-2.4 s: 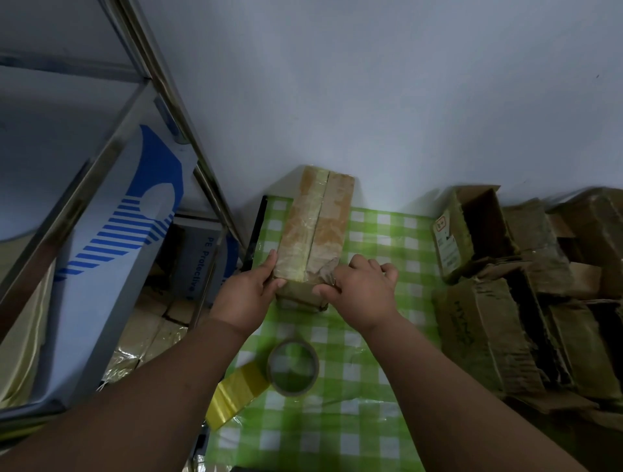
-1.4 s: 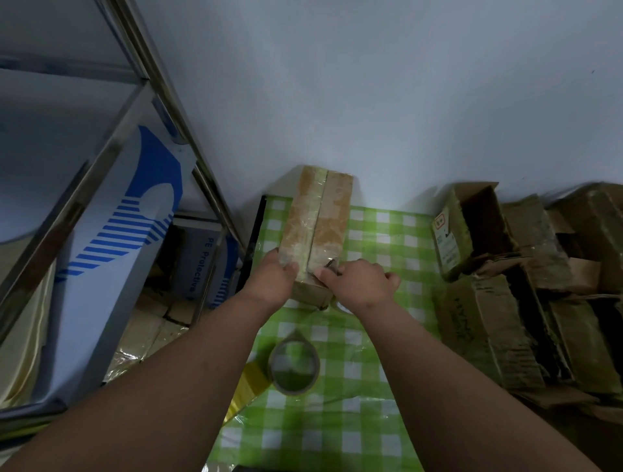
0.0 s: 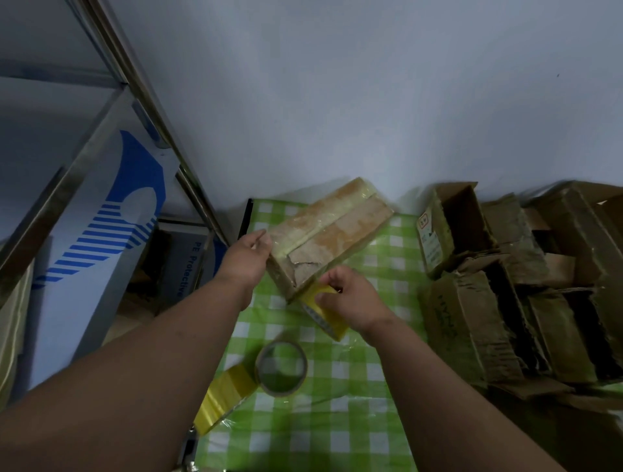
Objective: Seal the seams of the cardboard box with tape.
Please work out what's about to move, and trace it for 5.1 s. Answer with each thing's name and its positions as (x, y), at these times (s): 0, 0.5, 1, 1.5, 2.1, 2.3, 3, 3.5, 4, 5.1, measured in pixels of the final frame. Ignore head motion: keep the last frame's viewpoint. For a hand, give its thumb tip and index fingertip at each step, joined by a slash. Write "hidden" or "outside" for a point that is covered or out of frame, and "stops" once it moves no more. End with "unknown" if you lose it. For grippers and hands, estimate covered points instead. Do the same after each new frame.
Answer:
yellow tape roll: (324, 310) (310, 307) (316, 323) (311, 320) (311, 318) (312, 316) (309, 313) (310, 316) (312, 313) (313, 319)
green utility knife: hidden (368, 291) (368, 291) (368, 291) (368, 291) (368, 291) (362, 283) (359, 290) (341, 289) (318, 284)
left hand: (271, 234)/(265, 227) (298, 273)/(272, 230) (293, 272)/(270, 228) (293, 280)/(285, 242) (290, 281)/(265, 236) (287, 284)/(260, 238) (297, 294)/(286, 292) (299, 305)/(294, 294) (297, 298)/(297, 290) (297, 296)/(296, 292)
right hand: (316, 298)/(319, 285) (311, 309)/(311, 312) (308, 303)/(324, 319) (316, 315)/(322, 325) (314, 319)/(319, 329) (328, 307)/(329, 312) (369, 300)/(368, 286) (363, 299)/(368, 290) (329, 290)/(332, 286) (309, 281)/(309, 282)

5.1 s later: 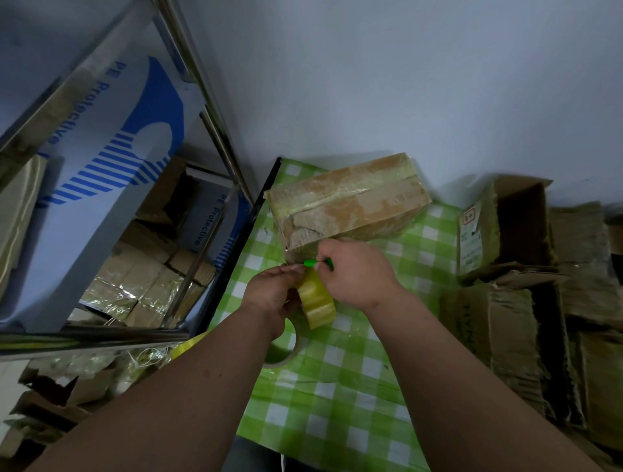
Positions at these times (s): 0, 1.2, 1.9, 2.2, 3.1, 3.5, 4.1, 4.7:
long taped cardboard box: (348, 204) (348, 204) (348, 204) (348, 204) (345, 199) (348, 196) (340, 195) (333, 204)
yellow tape roll: (315, 299) (314, 304) (313, 304) (315, 305) (343, 275) (371, 246) (402, 233) (403, 260)
green utility knife: (319, 264) hidden (380, 287) stops
left hand: (304, 271)/(303, 267) (310, 279)/(313, 273) (314, 278)/(312, 271) (306, 253)/(285, 259) (292, 237)/(281, 190) (285, 204)/(253, 178) (281, 194)/(259, 171) (268, 182)/(253, 166)
right hand: (317, 257)/(318, 259) (334, 266)/(335, 257) (318, 272)/(318, 275) (319, 275)/(320, 279) (360, 239)/(361, 248) (393, 214)/(390, 220) (413, 195)/(415, 198) (414, 220)/(420, 223)

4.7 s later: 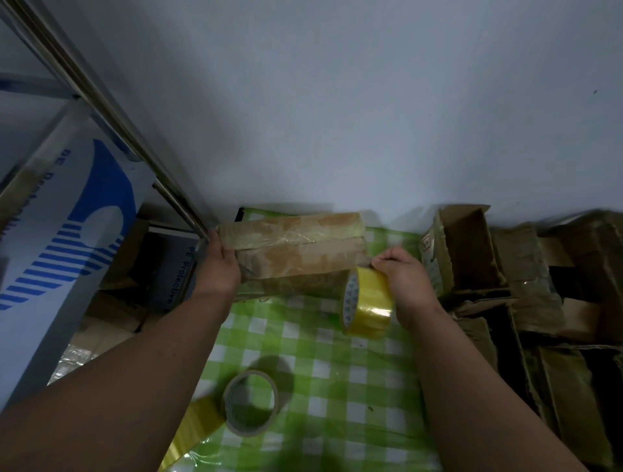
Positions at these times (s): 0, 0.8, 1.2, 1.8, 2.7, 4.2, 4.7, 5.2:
long taped cardboard box: (294, 254) (299, 250) (296, 261) (318, 267) stops
yellow tape roll: (367, 303) (377, 320) (375, 358) (371, 369) (380, 376) (365, 386) (354, 363) (355, 345)
left hand: (227, 243)/(211, 228) (256, 241)/(241, 226) (251, 247)/(225, 226) (375, 262)/(365, 267) (349, 258)/(347, 267) (392, 220)/(391, 220) (379, 226)/(377, 228) (375, 235)/(362, 240)
right hand: (371, 262)/(376, 266) (368, 274)/(377, 275) (364, 297)/(371, 296) (369, 277)/(380, 284) (366, 329)/(362, 313) (349, 362)/(337, 356) (345, 355)/(344, 352) (341, 349)/(358, 364)

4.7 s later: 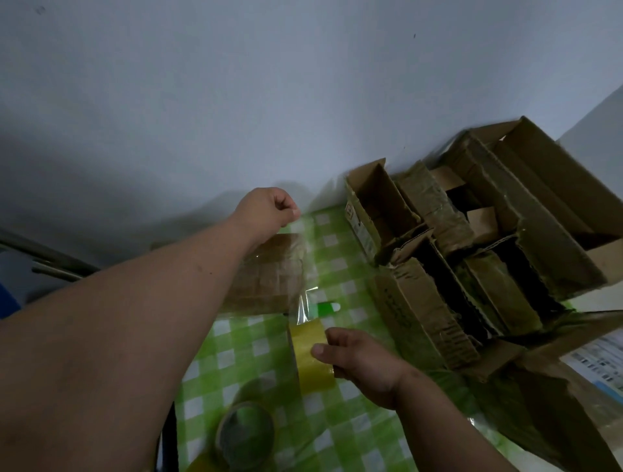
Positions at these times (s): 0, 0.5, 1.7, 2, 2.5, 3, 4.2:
long taped cardboard box: (259, 277) (259, 277) (227, 280) (223, 281) (218, 281) (225, 283) (225, 287)
yellow tape roll: (311, 356) (305, 339) (295, 351) (295, 351) (295, 351) (295, 351) (310, 350)
left hand: (297, 215)/(295, 217) (298, 224)/(290, 233) (300, 249)/(292, 254) (297, 248)/(291, 252) (294, 245)/(289, 253) (295, 238)/(286, 247) (291, 305)/(280, 262)
right hand: (312, 346)/(312, 344) (308, 343)/(328, 349) (312, 262)/(320, 237) (303, 270)/(293, 264) (279, 261)/(304, 241) (289, 289)/(313, 270) (298, 339)/(318, 318)

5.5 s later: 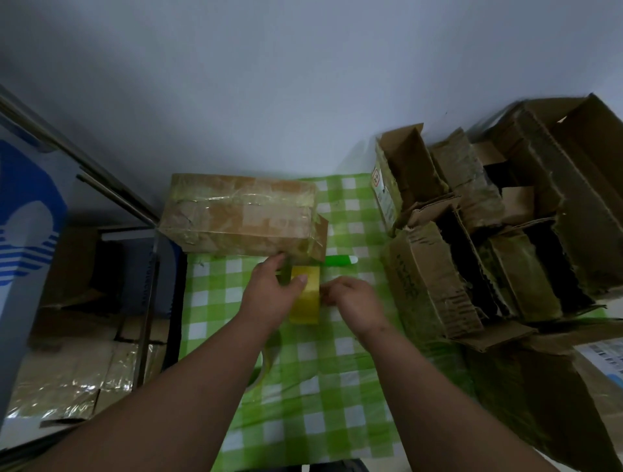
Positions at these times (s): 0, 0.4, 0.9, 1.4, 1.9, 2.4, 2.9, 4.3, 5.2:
yellow tape roll: (305, 295) (301, 289) (303, 292) (303, 297) (300, 303) (302, 302) (296, 299) (299, 316) (307, 327)
green utility knife: (337, 260) (326, 259) (344, 269) (334, 277) (318, 268) (313, 262) (348, 270) (374, 290) (374, 290)
left hand: (306, 273)/(285, 251) (301, 274)/(294, 254) (299, 281)/(301, 267) (299, 271)/(301, 268) (300, 264)/(300, 266) (302, 263)/(300, 271) (300, 266)/(298, 268) (306, 277)/(306, 272) (305, 285)/(315, 271)
right hand: (327, 289)/(319, 296) (334, 278)/(329, 248) (353, 281)/(356, 272) (328, 277)/(330, 270) (313, 265)/(321, 265) (309, 262)/(316, 257) (342, 269)/(349, 267) (308, 274)/(305, 281) (317, 281)/(325, 255)

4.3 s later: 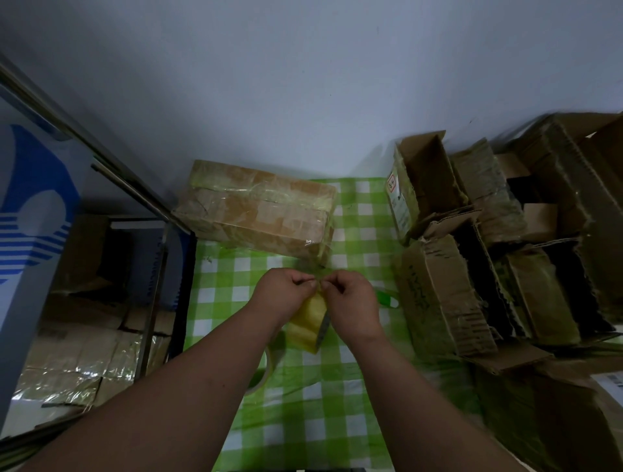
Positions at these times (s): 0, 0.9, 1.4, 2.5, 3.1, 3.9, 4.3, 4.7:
long taped cardboard box: (257, 209) (257, 209) (257, 209) (256, 205) (256, 199) (261, 193) stops
yellow tape roll: (308, 322) (315, 334) (315, 337) (307, 304) stops
left hand: (316, 281)/(315, 275) (315, 290)/(326, 277) (313, 294)/(315, 300) (288, 241)/(279, 196) (290, 228)/(288, 195) (297, 211)/(294, 182) stops
right hand: (318, 279)/(314, 285) (327, 286)/(336, 260) (309, 296)/(317, 290) (300, 248)/(336, 215) (316, 197)/(341, 187) (322, 224)/(325, 209) (334, 235)/(335, 228) (326, 223)/(334, 219)

